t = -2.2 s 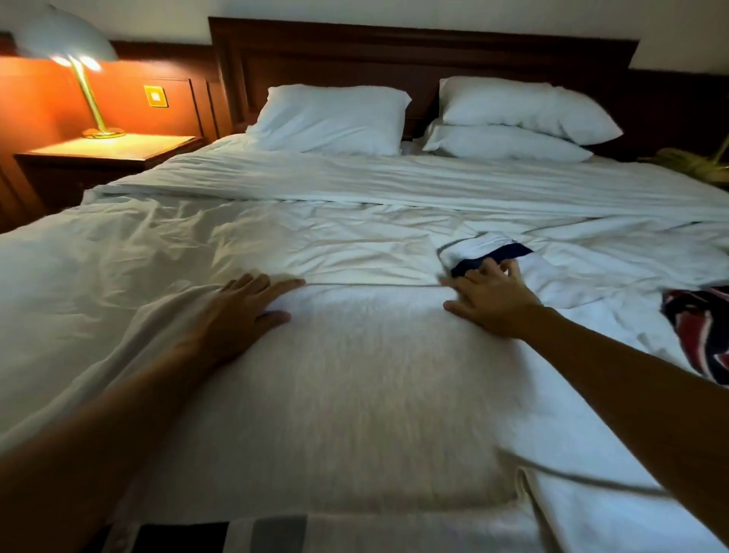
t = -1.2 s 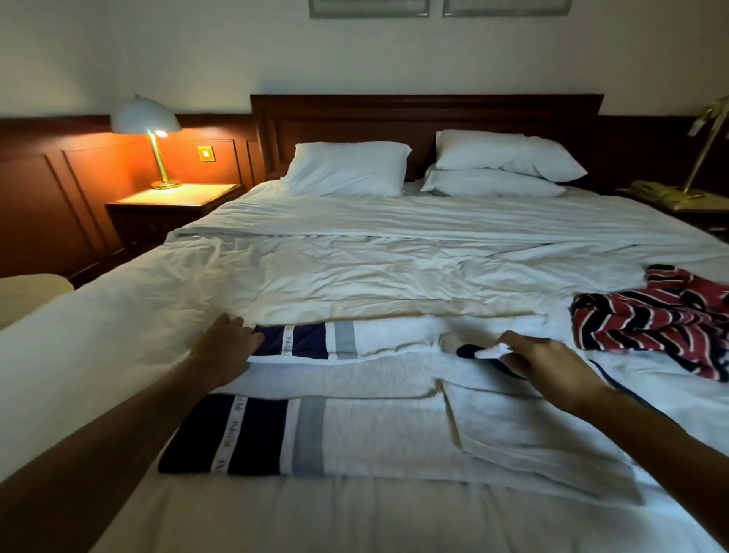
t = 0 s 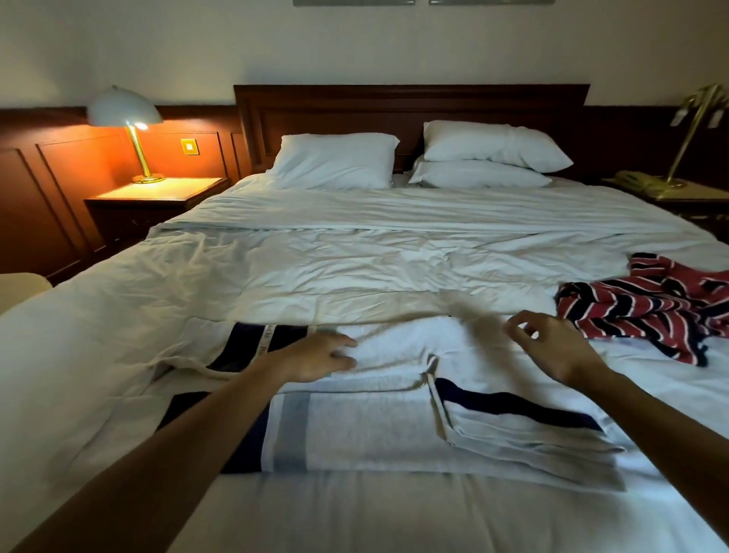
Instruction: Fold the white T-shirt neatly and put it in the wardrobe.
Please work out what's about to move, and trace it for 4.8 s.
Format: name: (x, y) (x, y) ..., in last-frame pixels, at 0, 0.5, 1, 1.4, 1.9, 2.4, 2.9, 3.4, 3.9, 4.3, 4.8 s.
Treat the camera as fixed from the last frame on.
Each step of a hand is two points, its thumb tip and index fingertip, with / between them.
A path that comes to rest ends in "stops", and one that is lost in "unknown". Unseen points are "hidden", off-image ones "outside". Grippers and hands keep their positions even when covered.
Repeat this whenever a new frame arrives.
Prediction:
white polo shirt with navy stripes: (370, 397) (381, 396) (383, 401) (386, 394) (362, 392) (349, 390) (347, 397) (341, 391) (346, 399) (340, 394) (356, 401)
left hand: (355, 361)/(354, 343) (374, 322)/(367, 328) (426, 326)/(416, 319) (428, 313)/(416, 325) (297, 333)/(278, 336) (247, 332)/(237, 324) (219, 368)/(253, 339) (210, 362)/(210, 341) (185, 359)/(194, 316) (223, 325)/(193, 345) (213, 321)/(200, 331)
right hand: (507, 326)/(505, 334) (530, 320)/(528, 315) (465, 323)/(467, 317) (470, 310)/(472, 317) (402, 321)/(402, 315) (371, 317)/(382, 319) (379, 361)/(351, 338) (363, 352)/(364, 348) (318, 355)/(315, 327) (321, 338)/(308, 340) (359, 326)/(375, 327)

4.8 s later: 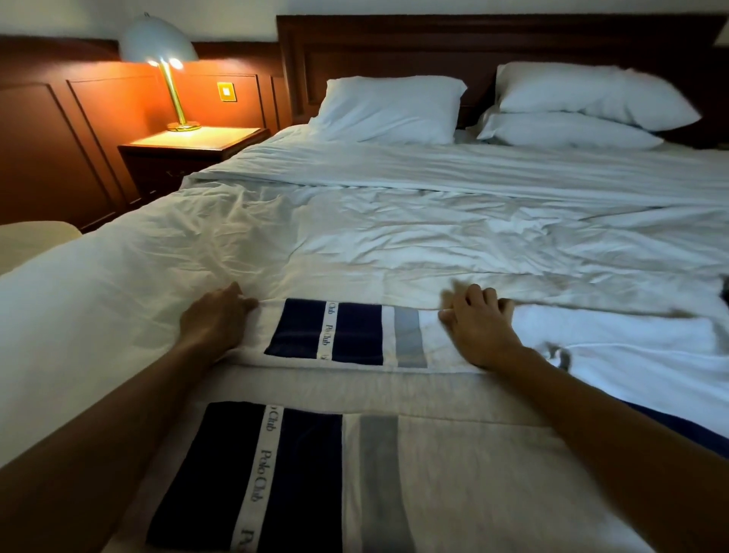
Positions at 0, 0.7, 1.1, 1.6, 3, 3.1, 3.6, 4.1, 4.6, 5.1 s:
white polo shirt with navy stripes: (439, 416) (518, 445) (549, 430) (519, 416) (521, 423) (526, 426) (521, 422) (527, 425) (481, 417) (501, 430)
left hand: (257, 295)/(240, 305) (578, 388)/(634, 376) (625, 358)/(603, 363) (572, 343)/(569, 339) (603, 326)/(601, 339) (610, 330)/(615, 344) (597, 342)/(575, 322) (574, 329)/(596, 309) (344, 340)/(348, 317) (227, 366)/(229, 327)
right hand: (446, 317)/(462, 319) outside outside (715, 338)/(721, 362) outside outside (706, 331)/(703, 322) (652, 350)/(635, 317) (542, 404)/(502, 347) (384, 435)/(393, 367)

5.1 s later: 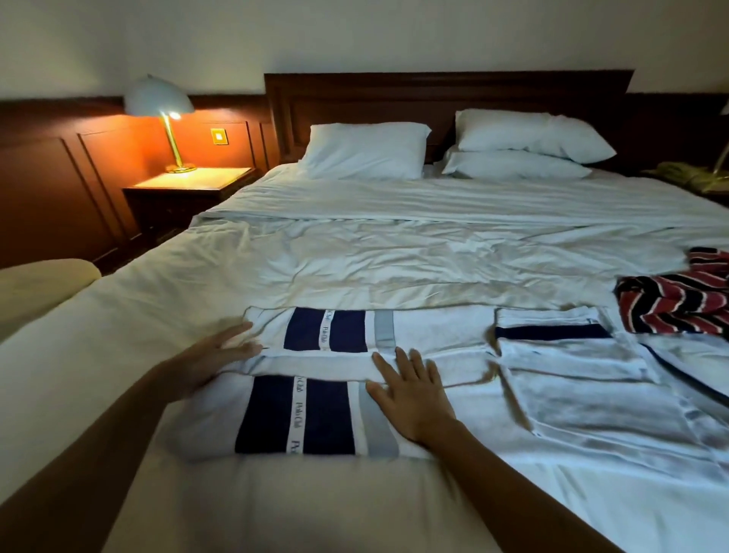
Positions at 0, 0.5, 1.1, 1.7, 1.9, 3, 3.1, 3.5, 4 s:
white polo shirt with navy stripes: (450, 382) (452, 380) (484, 381) (547, 382) (547, 378) (511, 384) (505, 380) (508, 384) (537, 377)
left hand: (263, 352)/(259, 329) (249, 394)/(247, 342) (404, 336)/(388, 300) (466, 376)/(435, 342) (463, 436)/(442, 380) (402, 361)/(390, 334) (401, 354)/(387, 329) (423, 333)/(399, 305) (438, 349)/(423, 324)
right hand: (374, 384)/(378, 350) (371, 383)/(379, 348) (491, 354)/(485, 329) (549, 371)/(528, 364) (485, 393)/(491, 378) (453, 329)/(442, 326) (459, 325)/(446, 321) (476, 313)/(468, 304) (489, 387)/(499, 376)

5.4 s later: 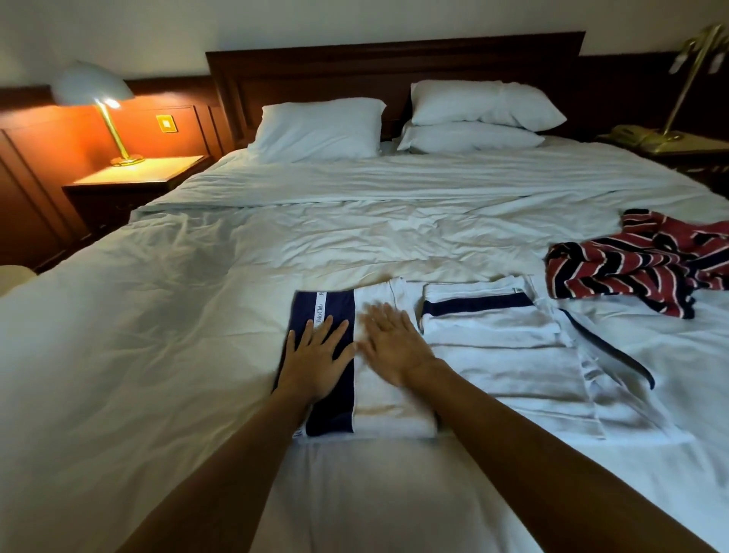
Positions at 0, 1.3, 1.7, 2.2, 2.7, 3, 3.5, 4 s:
white polo shirt with navy stripes: (456, 359) (438, 362) (436, 355) (361, 379) (361, 371) (362, 367) (359, 372) (375, 357)
left hand: (355, 343)/(344, 317) (398, 349)/(384, 318) (371, 317)/(372, 312) (217, 312)/(278, 319) (310, 343)/(291, 349) (291, 347)/(279, 345) (305, 372)/(306, 353) (343, 285)/(326, 262)
right hand: (361, 338)/(364, 309) (519, 317)/(547, 313) (530, 281)/(526, 273) (276, 294)/(272, 275) (382, 289)/(377, 280) (386, 292)/(406, 277) (388, 289)/(400, 271) (482, 331)/(491, 339)

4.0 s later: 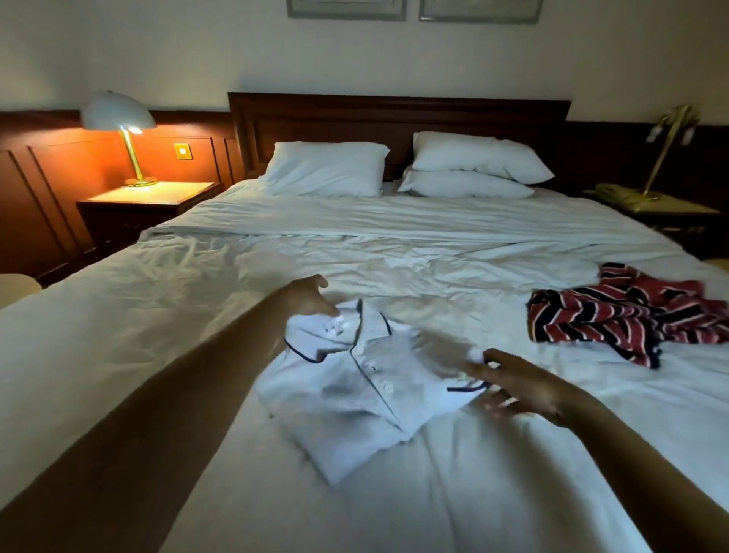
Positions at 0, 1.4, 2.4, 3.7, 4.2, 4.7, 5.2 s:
white polo shirt with navy stripes: (364, 388) (369, 428) (376, 425) (369, 428) (372, 447) (367, 443) (366, 438)
left hand: (339, 317)/(325, 294) (282, 436)/(285, 423) (272, 346)/(275, 351) (256, 436)/(264, 432) (273, 481)/(263, 440) (269, 456)/(267, 461) (310, 410)/(288, 383)
right hand: (464, 368)/(472, 377) (475, 455)/(487, 422) (459, 340)/(462, 345) (494, 430)/(491, 432) (483, 518)/(489, 463) (483, 478)/(474, 486) (403, 431)/(396, 406)

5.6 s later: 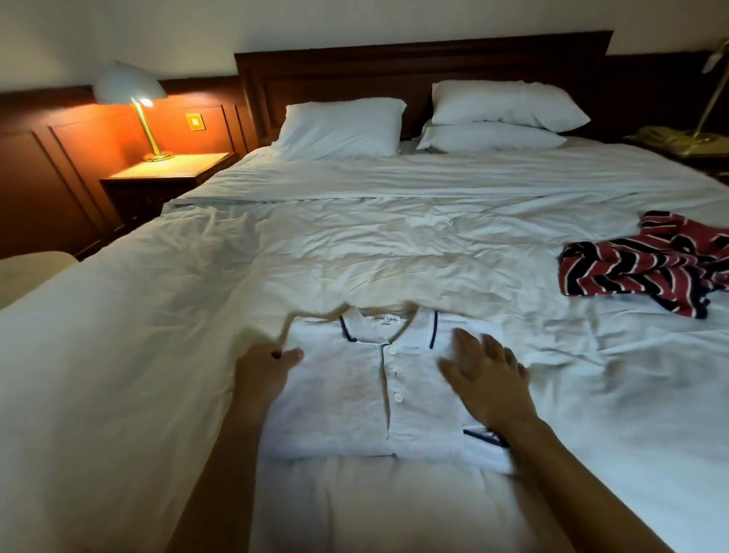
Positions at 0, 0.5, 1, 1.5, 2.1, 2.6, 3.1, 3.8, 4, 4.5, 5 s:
white polo shirt with navy stripes: (387, 390) (391, 389) (399, 387) (396, 393) (402, 393) (403, 395) (402, 396) (395, 389) stops
left hand: (301, 348)/(286, 372) (301, 360)/(292, 367) (352, 337)/(340, 317) (370, 351)/(355, 311) (341, 337)/(335, 317) (319, 311)/(318, 324) (336, 325)/(326, 327) (325, 388)/(289, 352) (314, 401)/(291, 378) (376, 358)/(366, 323) (347, 334)/(338, 344)
right hand: (444, 360)/(460, 330) (445, 359)/(462, 329) (478, 327)/(482, 306) (404, 344)/(400, 311) (459, 322)/(471, 333) (458, 300)/(470, 318) (435, 323)/(443, 323) (491, 391)/(498, 368) (500, 388)/(496, 377) (402, 368)/(411, 335) (441, 330)/(450, 352)

